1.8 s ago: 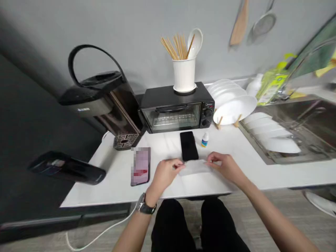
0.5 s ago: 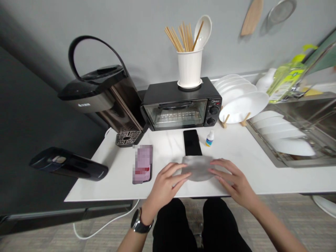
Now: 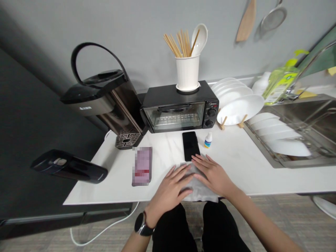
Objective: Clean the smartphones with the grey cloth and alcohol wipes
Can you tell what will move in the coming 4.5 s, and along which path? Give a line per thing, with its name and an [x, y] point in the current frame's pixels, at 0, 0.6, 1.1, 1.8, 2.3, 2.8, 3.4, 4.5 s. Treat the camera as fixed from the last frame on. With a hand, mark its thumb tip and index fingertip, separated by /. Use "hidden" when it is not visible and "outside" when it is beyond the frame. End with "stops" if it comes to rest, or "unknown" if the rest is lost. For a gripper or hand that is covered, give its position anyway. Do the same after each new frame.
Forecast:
grey cleaning cloth: [198, 186] [196, 178] [195, 177] [197, 183] [196, 178] stops
small white spray bottle with blue label: [208, 140] [208, 140] [208, 140] [207, 165] outside outside [229, 196] hidden
left hand: [192, 193]/[197, 176] [190, 187]/[195, 171] [188, 188]/[191, 169] [187, 192]/[189, 173] outside [173, 246]/outside [175, 173]/[172, 182] [173, 172]/[171, 182]
right hand: [196, 175]/[190, 161] [203, 179]/[196, 164] [205, 185]/[197, 167] [201, 166]/[198, 160] outside outside [225, 193]/[216, 173] [209, 167]/[195, 164]

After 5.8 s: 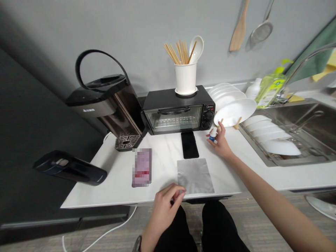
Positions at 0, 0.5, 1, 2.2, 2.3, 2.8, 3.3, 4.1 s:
black smartphone: [190, 145] [190, 142] [186, 143] [207, 193] [206, 190] [213, 207] [181, 148] [190, 145]
translucent phone case with black rim: hidden hidden hidden [211, 178] [220, 177] [228, 187] [217, 182] [214, 175]
left hand: [183, 192]/[185, 194] [197, 150]/[187, 137] [186, 153]/[181, 138] [198, 203]/[200, 175] [197, 202]/[197, 173] [209, 227]/[199, 181] [190, 162]/[177, 137] [200, 168]/[199, 146]
right hand: [207, 139]/[218, 122] [227, 159]/[230, 154] [228, 163]/[226, 162] [223, 171]/[206, 177] [224, 176]/[206, 177] [233, 191]/[220, 177] [238, 172]/[233, 171] [231, 170]/[230, 167]

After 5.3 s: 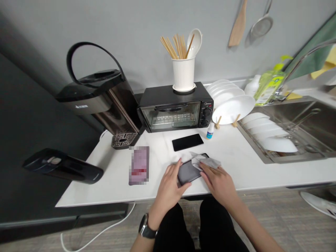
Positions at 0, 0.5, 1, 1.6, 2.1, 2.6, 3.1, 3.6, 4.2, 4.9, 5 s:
grey cleaning cloth: [205, 162] [197, 170] [186, 171] [191, 165] [205, 165] [186, 171] [194, 163] [203, 164] [193, 172] [194, 173] [202, 167]
translucent phone case with black rim: [191, 170] [197, 165] [199, 168] [202, 165] [193, 170] [200, 167] [194, 173] [193, 172] [201, 165] [201, 165] [192, 172]
right hand: [201, 172]/[198, 163] [199, 184]/[194, 174] [181, 190]/[178, 179] [184, 183]/[183, 170] [206, 179]/[202, 167] [182, 189]/[179, 181] [186, 180]/[191, 165] [205, 180]/[204, 166] [196, 189]/[194, 175] [192, 192]/[189, 180] [202, 185]/[200, 172]

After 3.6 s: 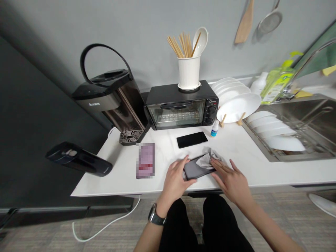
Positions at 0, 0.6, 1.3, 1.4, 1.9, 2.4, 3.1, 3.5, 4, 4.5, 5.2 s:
grey cleaning cloth: [208, 160] [200, 166] [200, 168] [207, 162] [192, 167] [203, 158] [211, 157] [199, 167] [192, 165] [205, 155] [204, 158]
translucent phone case with black rim: [197, 168] [205, 162] [206, 162] [197, 168] [206, 164] [196, 168] [198, 167] [206, 162] [206, 164] [197, 168] [197, 167]
left hand: [195, 181]/[190, 155] [195, 181]/[189, 155] [193, 180]/[188, 155] [195, 181]/[188, 154] [189, 179]/[186, 155] [192, 178]/[189, 154] [196, 179]/[190, 152] [195, 180]/[188, 153] [189, 177]/[188, 153] [196, 179]/[191, 153] [195, 179]/[191, 153]
right hand: [209, 176]/[208, 163] [201, 184]/[199, 171] [197, 187]/[194, 176] [206, 181]/[204, 168] [185, 187]/[184, 177] [193, 176]/[196, 164] [200, 173]/[203, 160] [201, 183]/[198, 173] [182, 184]/[183, 173] [198, 174]/[202, 161] [195, 175]/[198, 163]

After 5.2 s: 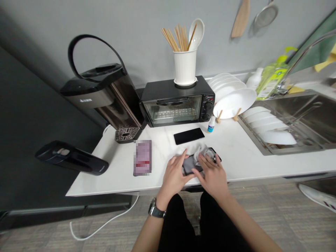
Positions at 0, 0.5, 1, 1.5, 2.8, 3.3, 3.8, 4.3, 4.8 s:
grey cleaning cloth: [201, 153] [209, 156] [192, 165] [189, 164] [187, 164] [193, 159] [208, 151] [211, 152] [202, 158]
translucent phone case with black rim: [194, 163] [197, 163] [201, 160] [203, 160] [202, 159] [205, 156] [197, 162] stops
right hand: [192, 170]/[195, 159] [208, 171]/[207, 160] [193, 180]/[190, 170] [182, 181]/[182, 171] [180, 182]/[182, 174] [187, 174]/[190, 165] [198, 166]/[201, 157] [206, 168]/[207, 158] [203, 171]/[201, 164]

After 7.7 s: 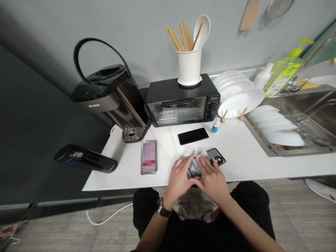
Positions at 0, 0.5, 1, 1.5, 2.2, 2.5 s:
grey cleaning cloth: [198, 160] [209, 156] [208, 158] [210, 156] [193, 167] [203, 158]
translucent phone case with black rim: [210, 157] [199, 166] [201, 165] [201, 166] [207, 162] [200, 167]
right hand: [192, 180]/[196, 162] [199, 172]/[203, 158] [202, 173]/[206, 160] [207, 170]/[209, 159] [194, 183]/[196, 168] [199, 174]/[202, 160]

